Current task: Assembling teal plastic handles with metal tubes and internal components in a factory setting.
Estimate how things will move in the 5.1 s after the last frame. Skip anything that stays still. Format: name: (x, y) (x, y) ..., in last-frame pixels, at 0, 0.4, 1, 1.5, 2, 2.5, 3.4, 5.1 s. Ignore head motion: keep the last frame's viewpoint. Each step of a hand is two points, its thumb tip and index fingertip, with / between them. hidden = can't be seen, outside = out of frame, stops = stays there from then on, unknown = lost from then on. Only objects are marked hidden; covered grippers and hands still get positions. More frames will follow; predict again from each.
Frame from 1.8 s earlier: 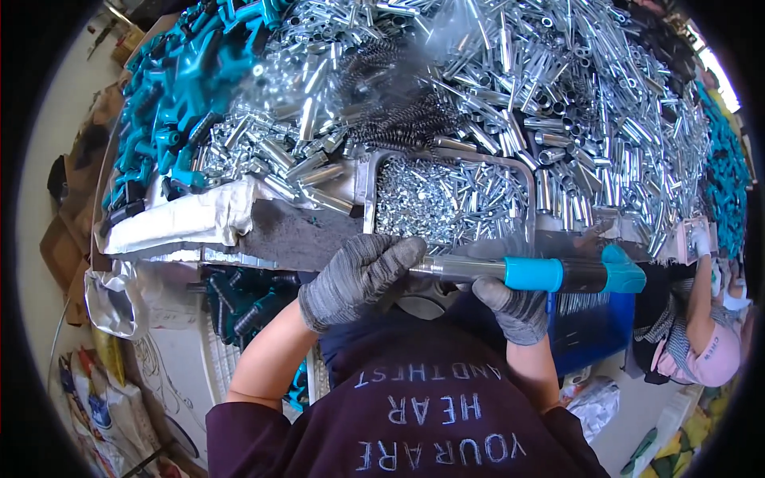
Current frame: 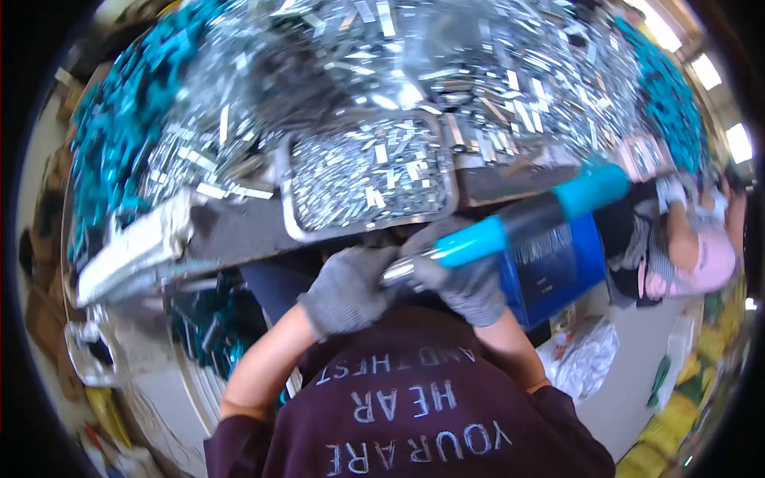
teal and black handle with metal barrel: (508, 227) (439, 218) (456, 220) (434, 200) (430, 304) (390, 270) (387, 267) hidden
left hand: (396, 284)/(397, 260) (352, 310)/(348, 297) (368, 297)/(375, 290) (369, 278)/(368, 265) (348, 310)/(346, 295) (339, 254)/(337, 242) (343, 245)/(335, 229) (344, 322)/(350, 314)
right hand: (408, 263)/(409, 257) (361, 291)/(369, 282) (380, 274)/(384, 270) (366, 265)/(378, 247) (494, 292)/(452, 270) (389, 277)/(398, 266) (380, 267)/(383, 254) unknown

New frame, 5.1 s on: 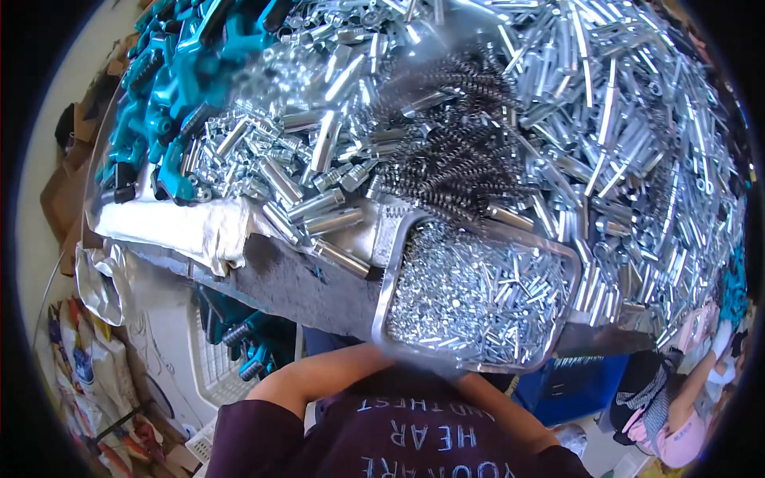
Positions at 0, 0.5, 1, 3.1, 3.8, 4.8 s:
teal and black handle with metal barrel: hidden hidden hidden (245, 293) (239, 398) hidden
left hand: (379, 372)/(386, 361) (392, 379)/(402, 369) (447, 368)/(446, 349) (214, 351)/(190, 334) (247, 423)/(239, 420) (561, 177)/(561, 165)

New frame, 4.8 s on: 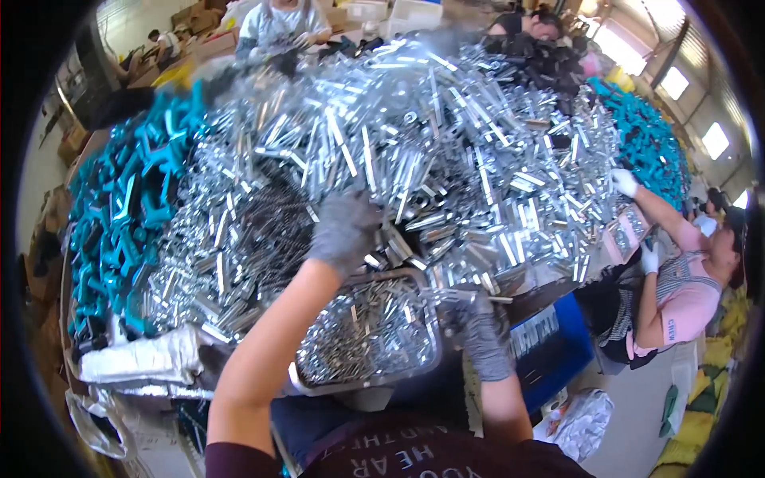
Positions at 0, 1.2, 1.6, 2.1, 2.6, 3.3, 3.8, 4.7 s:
shiny metal valve tube: (460, 295) (324, 316) (322, 335) (303, 265) (341, 259) (350, 225) (353, 298) (252, 324)
left hand: (375, 225)/(372, 217) (314, 337)/(291, 294) (319, 356)/(308, 334) (335, 283)/(322, 271) (372, 292)/(357, 271) (377, 264)/(366, 254) (367, 308)/(362, 290) (255, 336)/(261, 332)
right hand: (489, 284)/(455, 295) (363, 340)/(356, 332) (402, 212)/(428, 204) (369, 258)/(388, 258) (406, 259)/(390, 270) (420, 290)/(426, 262) (426, 321)/(421, 295) (519, 340)/(519, 339)

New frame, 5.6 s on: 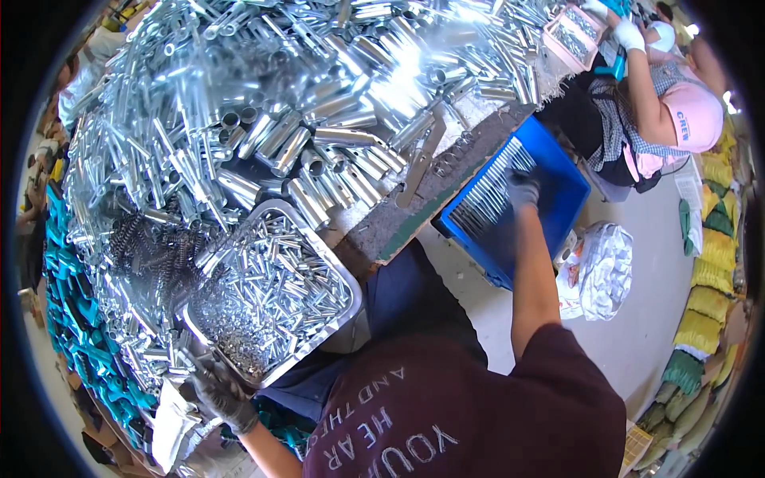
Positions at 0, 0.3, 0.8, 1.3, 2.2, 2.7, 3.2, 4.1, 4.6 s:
shiny metal valve tube: (191, 361) (189, 340) (235, 369) (233, 381) (230, 381) (232, 382) (218, 382) (223, 374) (234, 375)
thin metal rod with slotted end: hidden (419, 251) (243, 355) (242, 317) (225, 343) (226, 351) hidden hidden hidden
left hand: (192, 378)/(201, 365) (238, 373)/(232, 354) (251, 385)/(247, 370) (235, 397)/(233, 383) (231, 394)/(237, 388) (224, 406)/(231, 392) (219, 394)/(224, 379) (223, 387)/(229, 366) (233, 384)/(240, 370)
right hand: (504, 170)/(508, 173) (421, 251)/(420, 246) (228, 347)/(243, 338) (226, 280)/(228, 270) (222, 353)/(219, 332) (226, 339)/(239, 327) (121, 261)/(133, 212) (134, 379)/(117, 367) (134, 375)/(110, 368)

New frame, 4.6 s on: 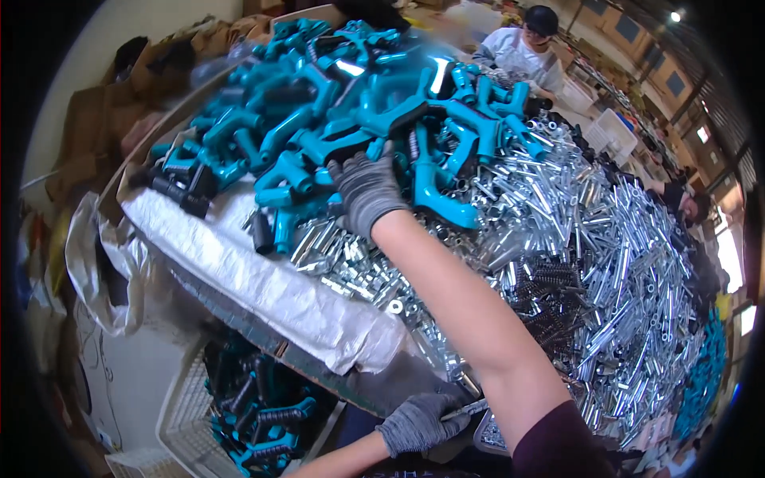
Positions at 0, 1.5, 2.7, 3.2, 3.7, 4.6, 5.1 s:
teal plastic handle with slot: (341, 146) (562, 413) (529, 444) (523, 415) (527, 414) (558, 420) (549, 403)
left hand: (467, 418)/(460, 410) (472, 422)/(464, 413) (526, 456)/(520, 433) (518, 434)/(509, 408) (519, 434)/(513, 407) (545, 439)/(551, 408) (544, 427)/(536, 400)
right hand: (336, 211)/(335, 161) (589, 405)/(584, 387) (553, 440)/(542, 426) (530, 426)/(538, 415) (540, 432)/(543, 428) (569, 424)/(558, 409) (591, 380)/(598, 373)

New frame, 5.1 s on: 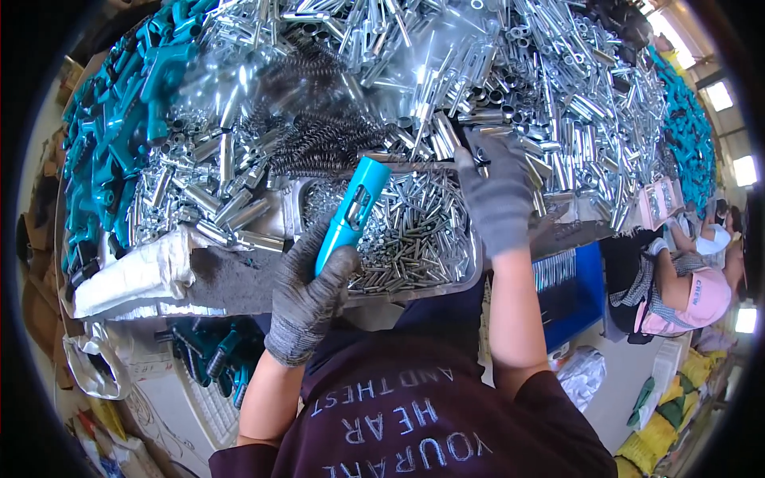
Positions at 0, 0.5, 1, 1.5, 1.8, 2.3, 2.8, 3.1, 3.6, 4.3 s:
teal plastic handle with slot: (353, 215) (367, 208) (365, 206) (374, 203) (379, 193) (423, 208) (419, 230) (411, 234) (396, 240) (424, 230)
short metal sleeve tube: hidden (475, 224) (468, 210) (414, 184) (421, 218) (431, 270) (439, 314) (436, 314) (424, 316) (441, 305)
left hand: (353, 254)/(342, 220) (367, 246)/(356, 213) (367, 243)/(358, 214) (378, 237)/(366, 210) (375, 236)/(364, 214) (422, 248)/(409, 212) (353, 243)/(353, 233) (364, 249)/(362, 236) (393, 256)/(377, 246) (371, 253)/(366, 238)
right hand: (455, 154)/(470, 140) (453, 222)/(475, 175) (458, 248)/(482, 188) (427, 223)/(435, 181) (486, 149)/(498, 123) (447, 208)/(414, 204) (443, 218)/(402, 231) (434, 227)/(400, 242) (416, 246)/(398, 210) (433, 237)/(413, 224)

